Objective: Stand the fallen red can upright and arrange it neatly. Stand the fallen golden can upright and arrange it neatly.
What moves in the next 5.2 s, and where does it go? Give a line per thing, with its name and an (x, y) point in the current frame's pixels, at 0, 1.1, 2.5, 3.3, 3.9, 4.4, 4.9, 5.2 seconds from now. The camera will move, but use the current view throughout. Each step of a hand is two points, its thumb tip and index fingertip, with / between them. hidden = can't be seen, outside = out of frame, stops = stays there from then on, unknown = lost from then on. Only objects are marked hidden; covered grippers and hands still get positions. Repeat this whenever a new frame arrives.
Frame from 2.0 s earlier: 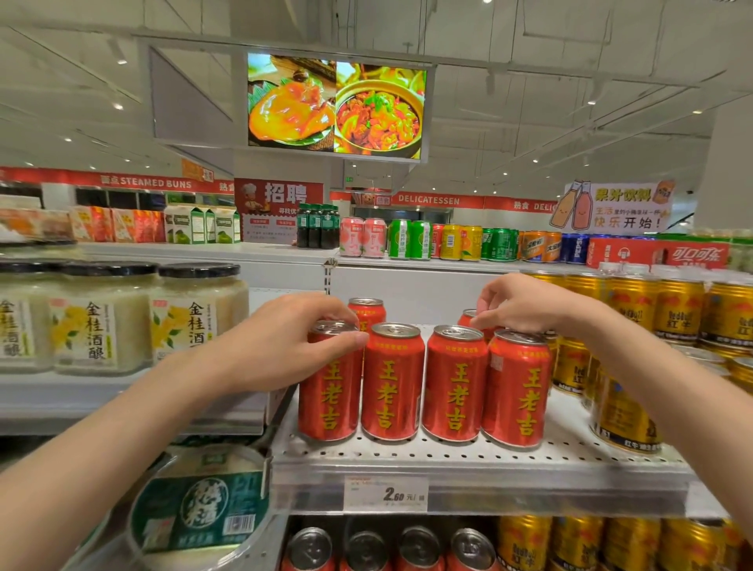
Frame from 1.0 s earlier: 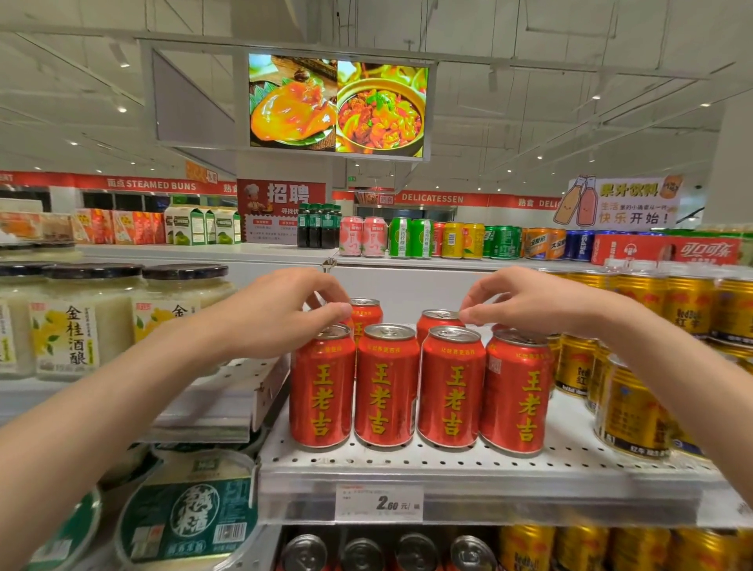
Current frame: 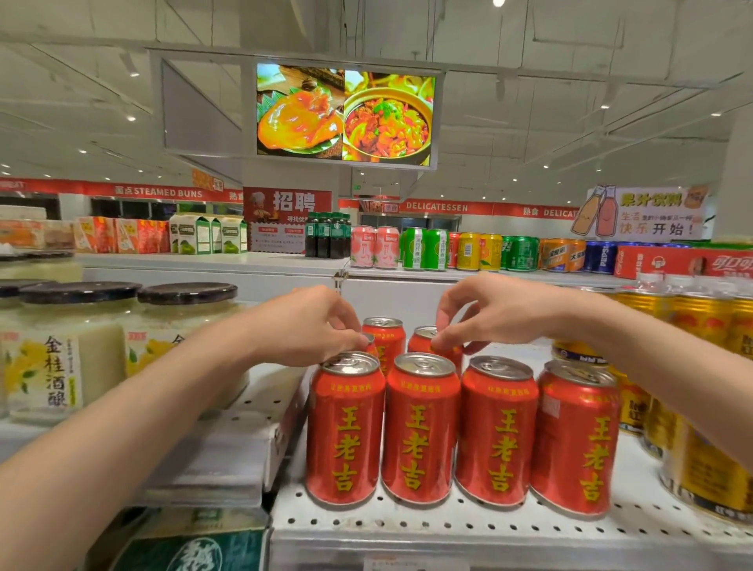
red herbal tea can: (432, 344) (402, 350) (408, 344) stops
gold Red Bull can: (711, 463) (711, 463) (711, 463) (711, 463) (711, 463) (711, 463) (741, 459) (693, 450)
left hand: (374, 334)/(366, 337) (407, 331)/(369, 332) (416, 323)/(412, 320) (425, 505)/(418, 433) outside outside outside/(723, 382) (740, 462)/(674, 371)
right hand: (432, 338)/(440, 334) (385, 323)/(393, 321) (485, 330)/(482, 335) (581, 534)/(569, 473) outside outside outside outside

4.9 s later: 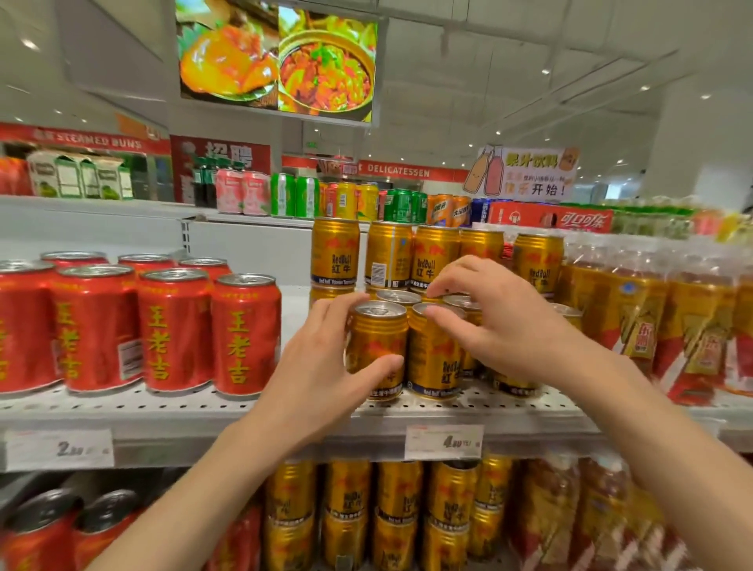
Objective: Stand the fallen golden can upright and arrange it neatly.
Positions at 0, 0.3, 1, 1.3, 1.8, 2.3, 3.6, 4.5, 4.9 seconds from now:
gold Red Bull can: (376, 348) (349, 344) (334, 342) stops
gold Red Bull can: (435, 350) (436, 352) (436, 352) (436, 326) (339, 262) stops
gold Red Bull can: (400, 301) (400, 301) (400, 301) (400, 301) (400, 301) (400, 301) (397, 330) (389, 345) (392, 348)
left hand: (404, 357)/(372, 286) (367, 349)/(338, 278) (326, 330)/(323, 275) (291, 323)/(279, 283) (286, 321)/(279, 284) (285, 321)/(278, 283) (336, 285)/(310, 195) (350, 289)/(348, 210) (351, 289)/(346, 208)
right hand: (425, 308)/(423, 295) (422, 314)/(415, 316) (417, 348)/(409, 304) (419, 319)/(414, 277) (314, 241)/(333, 214) (338, 323)/(385, 235) (402, 309)/(407, 285) (375, 338)/(394, 308) (440, 329)/(450, 297)

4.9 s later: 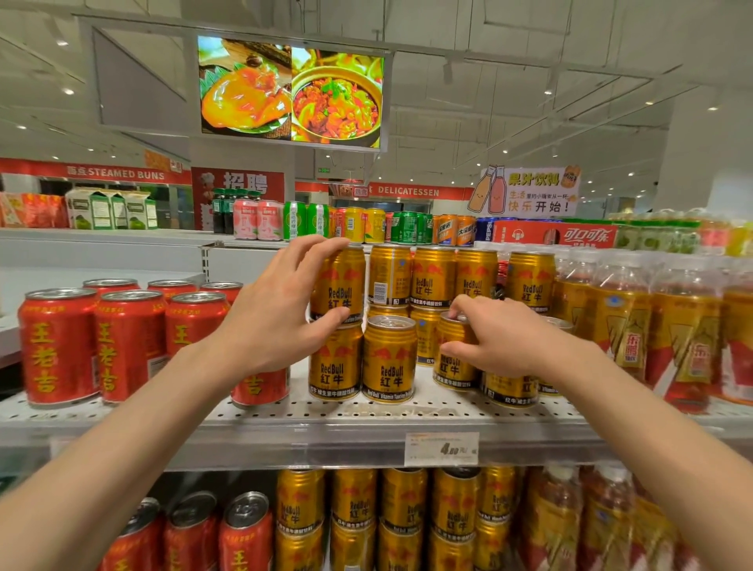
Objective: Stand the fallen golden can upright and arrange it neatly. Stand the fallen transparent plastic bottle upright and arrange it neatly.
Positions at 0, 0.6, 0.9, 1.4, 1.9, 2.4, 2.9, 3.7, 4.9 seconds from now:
gold Red Bull can: (512, 367) (512, 367) (512, 367) (523, 362) (506, 359) (506, 360) (501, 361) stops
gold Red Bull can: (555, 351) (555, 351) (555, 351) (555, 351) (555, 351) (547, 356) (554, 362) hidden (551, 366)
left hand: (351, 307)/(345, 235) (350, 308)/(345, 236) (350, 309)/(346, 230) (473, 348)/(463, 315) (474, 350)/(457, 322) (525, 352)/(511, 318) (526, 354)/(506, 321) (471, 354)/(441, 321) (479, 554)/(465, 506)
right hand: (436, 343)/(446, 313) (431, 357)/(426, 316) (443, 343)/(438, 306) (515, 354)/(497, 324) (494, 353)/(494, 329) (534, 338)/(513, 311) (545, 343)/(516, 311) (495, 358)/(498, 335) outside/(600, 561)

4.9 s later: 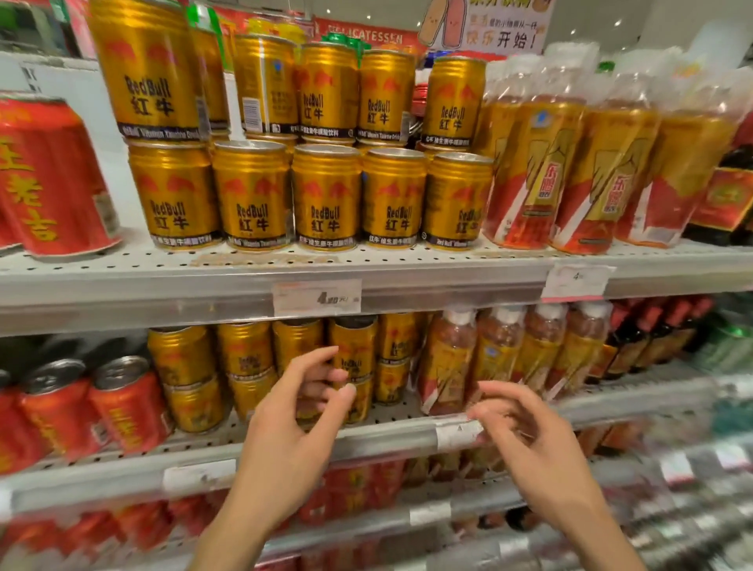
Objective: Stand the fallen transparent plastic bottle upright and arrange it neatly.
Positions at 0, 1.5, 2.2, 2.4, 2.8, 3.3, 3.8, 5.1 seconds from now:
clear energy drink bottle: (535, 155) (535, 155) (555, 160) (561, 159) (568, 155) (583, 154) stops
clear energy drink bottle: (607, 162) (607, 162) (615, 169) (618, 169) (623, 166) (628, 164) (600, 161) (606, 156)
clear energy drink bottle: hidden (649, 162) (649, 162) (649, 162) (649, 162) (653, 157) (642, 155) (625, 147)
left hand: (349, 393)/(343, 353) (628, 172)/(609, 98) (598, 154)/(599, 20) (600, 155)/(601, 19) (594, 147)/outside (680, 145)/(673, 35) (640, 139)/(638, 38) (639, 140)/(640, 31)
right hand: (475, 406)/(474, 389) (721, 146)/(708, 113) (643, 139)/(630, 36) (647, 144)/(639, 38) (655, 132)/(639, 31) (647, 133)/(643, 46) (650, 127)/(647, 52) (652, 94)/(651, 40)

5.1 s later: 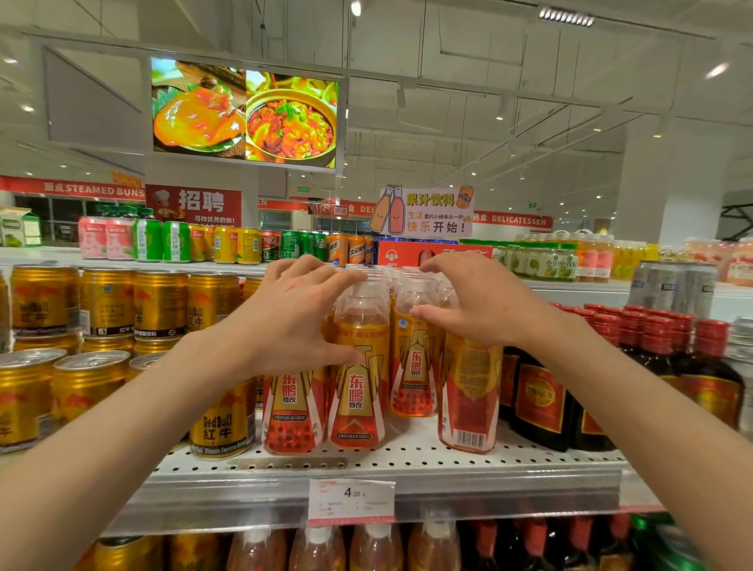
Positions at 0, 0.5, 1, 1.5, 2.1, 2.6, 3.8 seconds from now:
clear energy drink bottle: (294, 372) (294, 372) (294, 372) (297, 368) (311, 368) (314, 369) (306, 366)
clear energy drink bottle: (472, 371) (460, 368) (446, 368) (437, 366) (423, 363) (431, 368) (437, 365)
left hand: (372, 354)/(372, 264) (387, 358)/(387, 270) (352, 359)/(301, 256) (327, 377)/(261, 303) (347, 376)/(278, 299) (347, 381)/(277, 307) (360, 388)/(275, 320)
right hand: (404, 308)/(415, 262) (439, 339)/(462, 269) (435, 355)/(464, 287) (431, 374)/(458, 320) (409, 372)/(449, 327) (419, 377)/(458, 332) (402, 379)/(466, 339)

